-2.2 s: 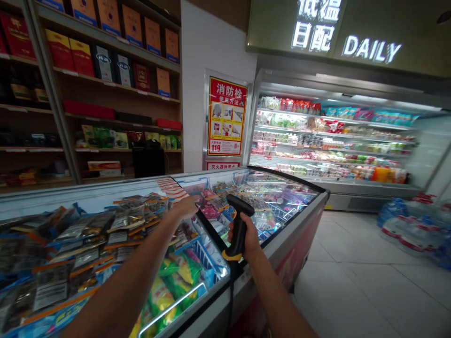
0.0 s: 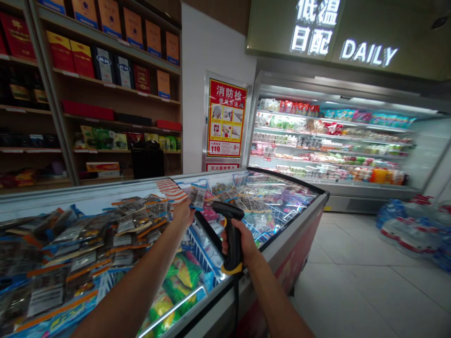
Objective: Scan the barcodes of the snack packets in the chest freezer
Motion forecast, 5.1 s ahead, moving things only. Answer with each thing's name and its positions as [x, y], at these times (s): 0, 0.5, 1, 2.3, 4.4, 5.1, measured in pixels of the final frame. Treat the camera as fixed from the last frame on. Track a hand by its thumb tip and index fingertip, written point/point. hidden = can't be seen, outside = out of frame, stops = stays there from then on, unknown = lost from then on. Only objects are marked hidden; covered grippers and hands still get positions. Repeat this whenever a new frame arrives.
black and yellow barcode scanner: [232, 237] [238, 228] stops
right hand: [233, 219]/[223, 226] [242, 215]/[233, 219] [241, 216]/[233, 220] [246, 215]/[237, 218] stops

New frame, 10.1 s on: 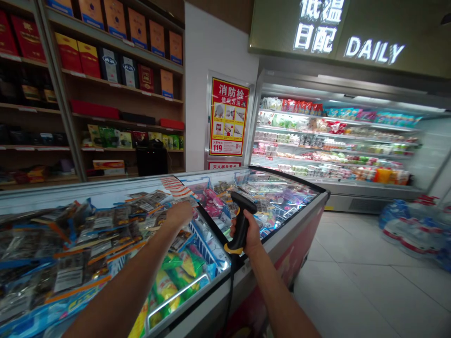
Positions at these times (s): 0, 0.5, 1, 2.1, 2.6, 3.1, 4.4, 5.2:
black and yellow barcode scanner: [241, 222] [241, 222] [241, 223] [241, 221] [241, 222] [241, 223] [241, 221] [229, 213]
orange-edged snack packet: hidden [193, 222] [201, 215] hidden hidden hidden hidden hidden
blue-edged snack packet: hidden hidden hidden hidden [192, 197] [203, 194] [217, 198] hidden
left hand: [192, 215]/[191, 213] [197, 211]/[194, 209] [196, 202]/[195, 203] unknown
right hand: [245, 210]/[237, 214] [245, 210]/[238, 215] [244, 210]/[235, 214] [246, 210]/[237, 213] [245, 210]/[237, 214] [244, 210]/[235, 214] [244, 210]/[234, 213] [231, 203]/[227, 210]

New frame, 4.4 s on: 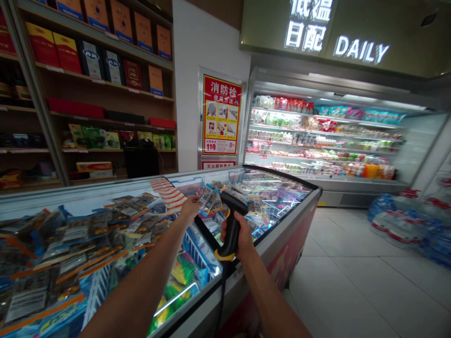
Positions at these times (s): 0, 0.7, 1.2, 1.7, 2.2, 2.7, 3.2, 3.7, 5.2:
black and yellow barcode scanner: [232, 223] [220, 216] [222, 216] [220, 226] [219, 225] [222, 223] [224, 221] [218, 225] [217, 229]
blue-edged snack packet: hidden [164, 250] [167, 236] [190, 194] [190, 194] [199, 192] hidden hidden hidden
left hand: [203, 205]/[205, 199] [179, 231]/[184, 226] [181, 224]/[183, 217] [182, 188]/[180, 188] [178, 193]/[176, 191] [191, 197]/[189, 194] unknown
right hand: [235, 212]/[225, 215] [221, 205]/[218, 213] [225, 206]/[220, 211] [223, 211]/[215, 216] [223, 211]/[216, 219] [227, 208]/[219, 212] [229, 208]/[221, 212] [221, 211]/[214, 216] [220, 212]/[212, 218]

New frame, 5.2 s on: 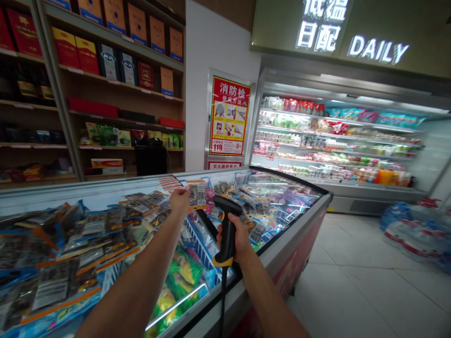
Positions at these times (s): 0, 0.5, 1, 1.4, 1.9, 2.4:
black and yellow barcode scanner: [228, 230] [231, 225] [227, 229] [222, 235] [225, 232] [221, 221]
orange-edged snack packet: hidden hidden hidden [182, 203] [195, 199] [197, 192]
right hand: [231, 214]/[223, 219] [236, 211]/[227, 216] [230, 214]/[223, 223] [223, 217]/[214, 224] [227, 216]/[219, 225] [222, 206]/[217, 218]

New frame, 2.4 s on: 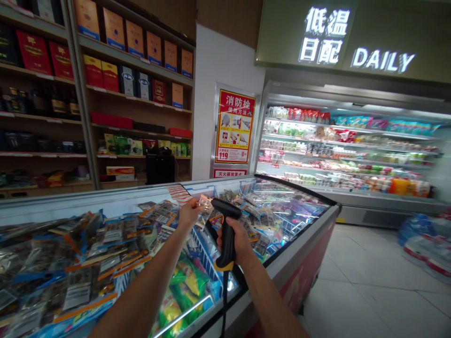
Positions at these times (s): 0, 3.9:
black and yellow barcode scanner: [227, 233] [243, 225]
right hand: [229, 218]/[223, 230] [247, 216]/[241, 222]

